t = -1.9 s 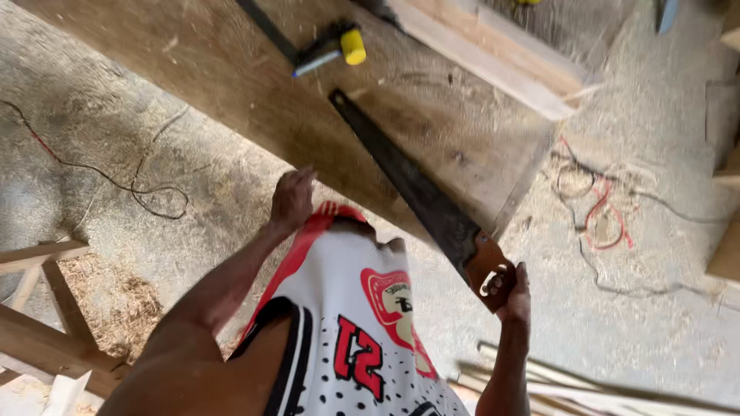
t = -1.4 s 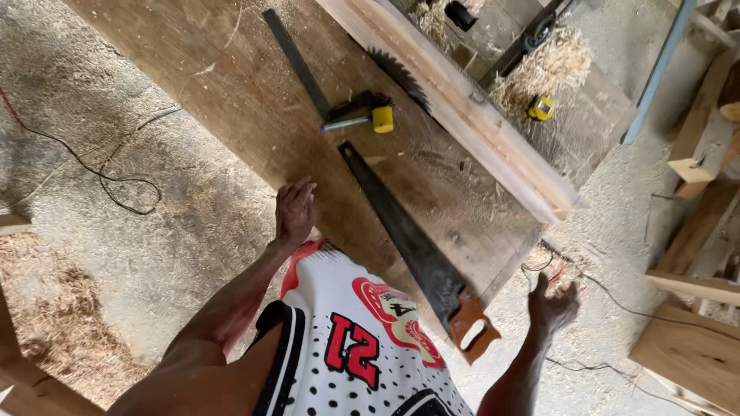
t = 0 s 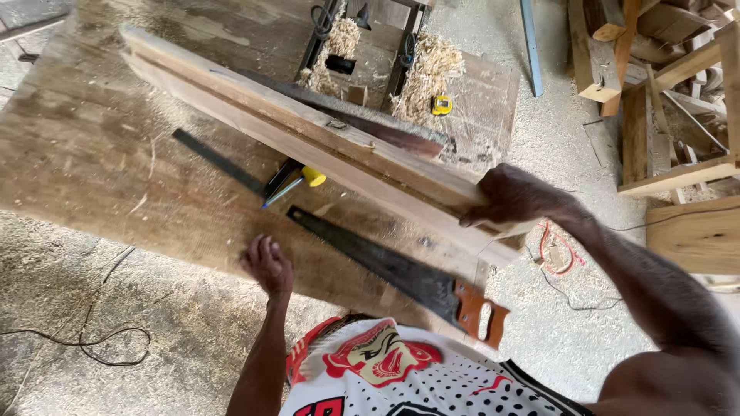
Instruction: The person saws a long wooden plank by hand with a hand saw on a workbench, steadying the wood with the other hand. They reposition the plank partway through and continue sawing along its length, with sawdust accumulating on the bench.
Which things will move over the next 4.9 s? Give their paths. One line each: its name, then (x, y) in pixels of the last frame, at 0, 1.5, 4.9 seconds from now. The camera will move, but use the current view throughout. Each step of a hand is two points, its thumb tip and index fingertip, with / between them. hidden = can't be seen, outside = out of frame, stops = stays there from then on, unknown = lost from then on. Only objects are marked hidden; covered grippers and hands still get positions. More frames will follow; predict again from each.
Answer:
long pale wooden plank: (318, 139) (126, 232) (219, 38)
left hand: (275, 241)/(271, 234) outside (121, 77)/(113, 34)
right hand: (463, 224)/(495, 214) (174, 196)/(161, 208) (418, 216)/(411, 221)

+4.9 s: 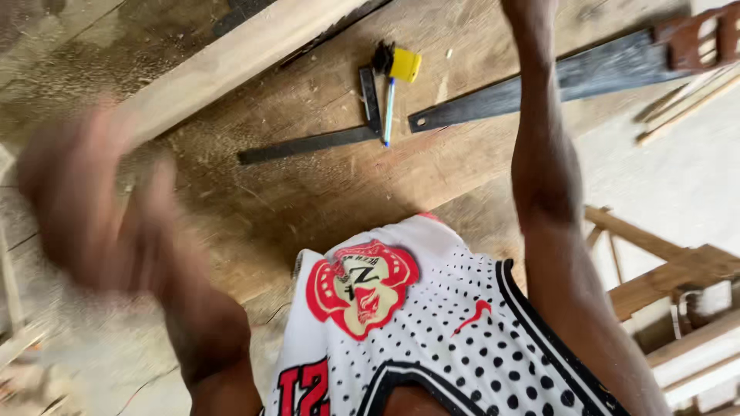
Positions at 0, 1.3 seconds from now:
hand saw with wooden handle: (595, 72) (551, 69)
long pale wooden plank: (249, 52) outside
left hand: (190, 204)/(124, 179) outside

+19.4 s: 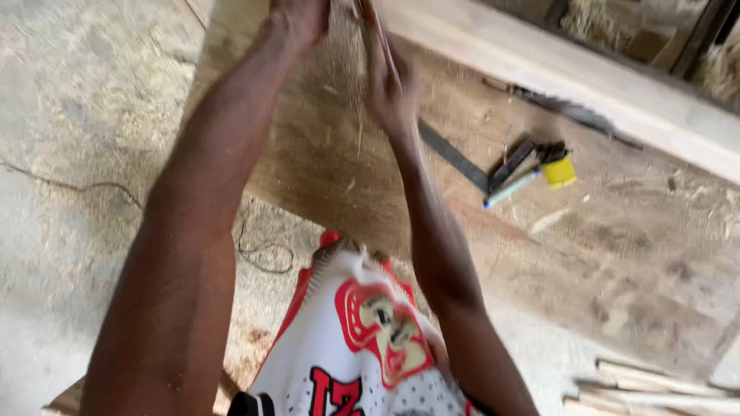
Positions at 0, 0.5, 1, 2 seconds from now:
hand saw with wooden handle: (372, 29) (364, 3) (386, 75) (399, 107)
long pale wooden plank: (567, 75) (570, 77) (573, 79) (592, 81)
right hand: (378, 65)/(373, 51) (366, 30)/(363, 18) (419, 169)/(416, 138) (427, 200)/(431, 159)

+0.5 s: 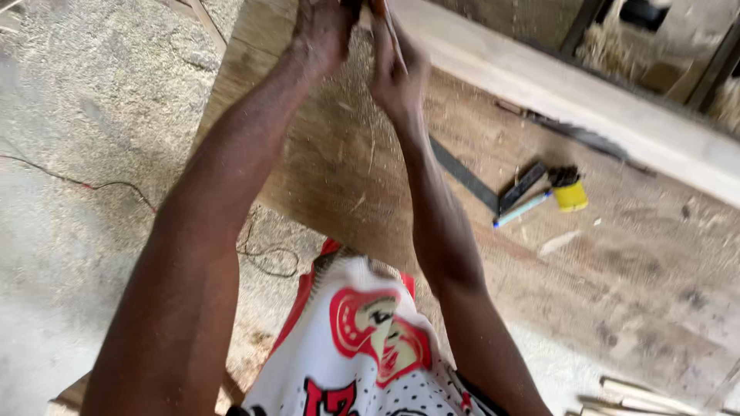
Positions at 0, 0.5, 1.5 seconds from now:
hand saw with wooden handle: (385, 25) (403, 96) (415, 128)
long pale wooden plank: (584, 101) (587, 104) (607, 108)
right hand: (386, 51)/(383, 40) (432, 189)/(430, 158) (438, 220)/(445, 180)

